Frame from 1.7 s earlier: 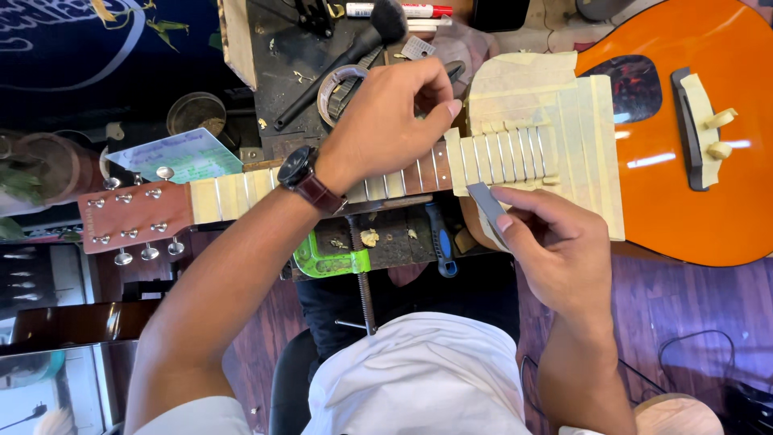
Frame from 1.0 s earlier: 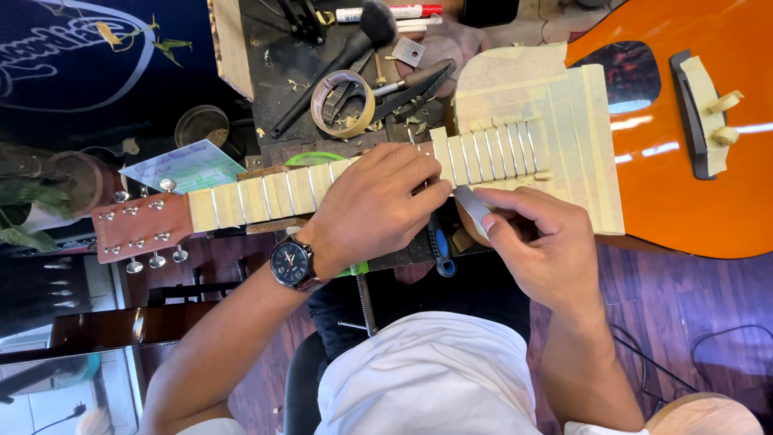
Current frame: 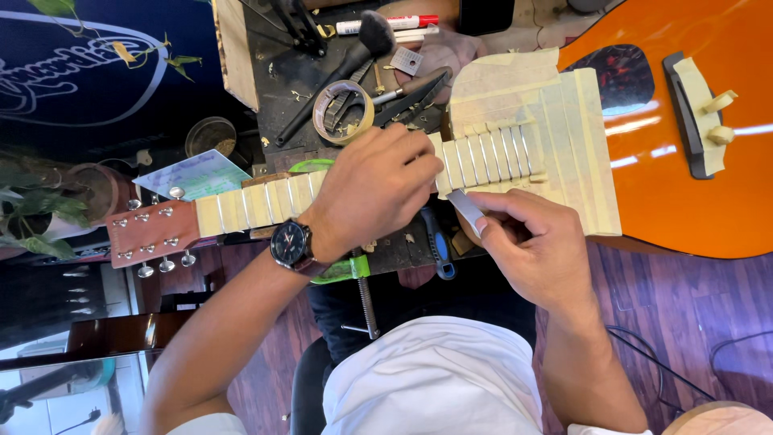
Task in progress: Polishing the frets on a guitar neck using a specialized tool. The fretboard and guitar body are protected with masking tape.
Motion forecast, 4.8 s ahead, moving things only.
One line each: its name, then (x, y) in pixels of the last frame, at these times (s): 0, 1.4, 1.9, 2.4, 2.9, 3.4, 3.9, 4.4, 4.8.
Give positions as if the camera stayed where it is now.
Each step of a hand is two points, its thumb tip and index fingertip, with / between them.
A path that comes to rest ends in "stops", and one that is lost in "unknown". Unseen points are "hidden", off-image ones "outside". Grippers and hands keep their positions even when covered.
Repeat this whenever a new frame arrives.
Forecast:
small flat gray fret file: (467, 211) (485, 194) (472, 168) (451, 160) (448, 159) (444, 160) (454, 204) (468, 211) (461, 205)
left hand: (434, 175)/(431, 177) (415, 106)/(424, 109) (430, 98)/(411, 124) (430, 88)/(408, 115) (425, 76)/(398, 101) (430, 82)/(401, 104) (429, 83)/(401, 105) (429, 87)/(409, 105) (430, 91)/(412, 106)
right hand: (483, 219)/(467, 197) (492, 208)/(495, 177) (484, 188)/(482, 161) (463, 175)/(456, 158) (461, 176)/(452, 156) (454, 182)/(445, 154) (468, 222)/(456, 199) (481, 232)/(470, 212) (477, 222)/(466, 200)

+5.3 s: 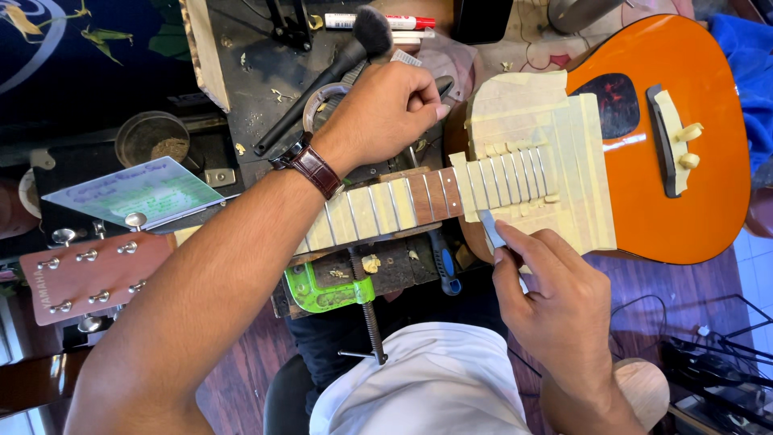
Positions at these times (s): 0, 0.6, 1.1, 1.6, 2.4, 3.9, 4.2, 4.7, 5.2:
small flat gray fret file: (493, 233) (479, 259) (495, 234) (492, 233) (509, 232) (521, 215) stops
left hand: (445, 107)/(427, 122) (443, 107)/(427, 122) (441, 108)/(426, 122) (443, 108)/(428, 122) (453, 130)/(445, 132) (496, 199)/(476, 204) (489, 182)/(464, 200) (487, 185)/(463, 203) (477, 156)/(474, 163)
right hand: (509, 249)/(499, 228) (498, 266)/(484, 245) (512, 252)/(505, 230) (509, 249)/(499, 231) (524, 244)/(514, 228) (537, 225)/(531, 208) (532, 226)/(527, 210) (535, 224)/(534, 209) (537, 227)/(536, 208)

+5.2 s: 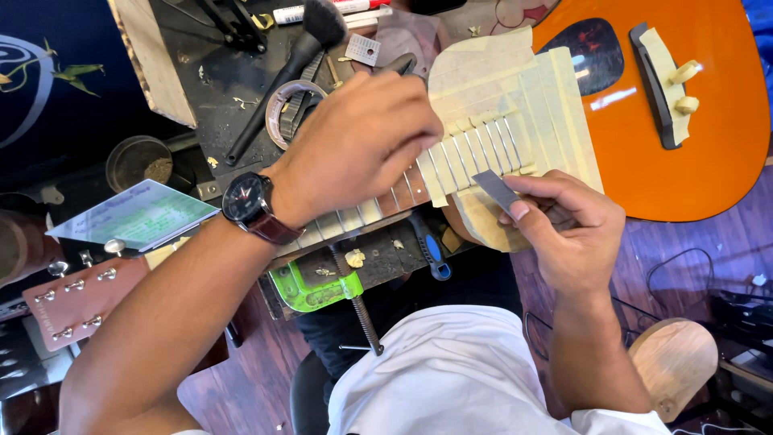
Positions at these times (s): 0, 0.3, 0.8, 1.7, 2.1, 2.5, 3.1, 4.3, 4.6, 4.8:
small flat gray fret file: (499, 193) (487, 187) (489, 187) (488, 188) (488, 188) (489, 188) (462, 172) (443, 166) stops
left hand: (430, 138)/(428, 147) (414, 155)/(410, 128) (425, 179)/(422, 144) (425, 156)/(433, 133) (439, 187)/(429, 172) (438, 130)/(429, 132) (431, 111)/(407, 121) (430, 137)/(406, 132) stops
right hand: (512, 203)/(509, 183) (504, 199)/(498, 184) (504, 196)/(507, 180) (501, 197)/(502, 183) (501, 196)/(503, 181) (501, 199)/(504, 182) (483, 183)/(479, 163) (463, 177)/(448, 160) (460, 175)/(444, 160) (455, 177)/(439, 160)

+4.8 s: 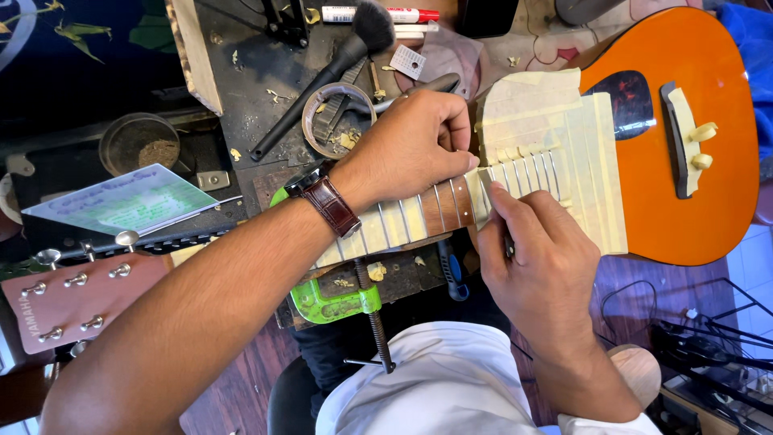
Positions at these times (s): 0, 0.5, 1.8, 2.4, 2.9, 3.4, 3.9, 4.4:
small flat gray fret file: (489, 195) (490, 213) (534, 221) stops
left hand: (475, 162)/(457, 153) (475, 162)/(456, 154) (475, 196)/(468, 204) (512, 196)/(484, 208) (508, 190)/(482, 209) (517, 211)/(491, 219) (510, 204)/(483, 219) (514, 209)/(489, 217)
right hand: (504, 207)/(493, 189) (500, 227)/(493, 211) (552, 232)/(555, 216) (547, 232)/(550, 218) stops

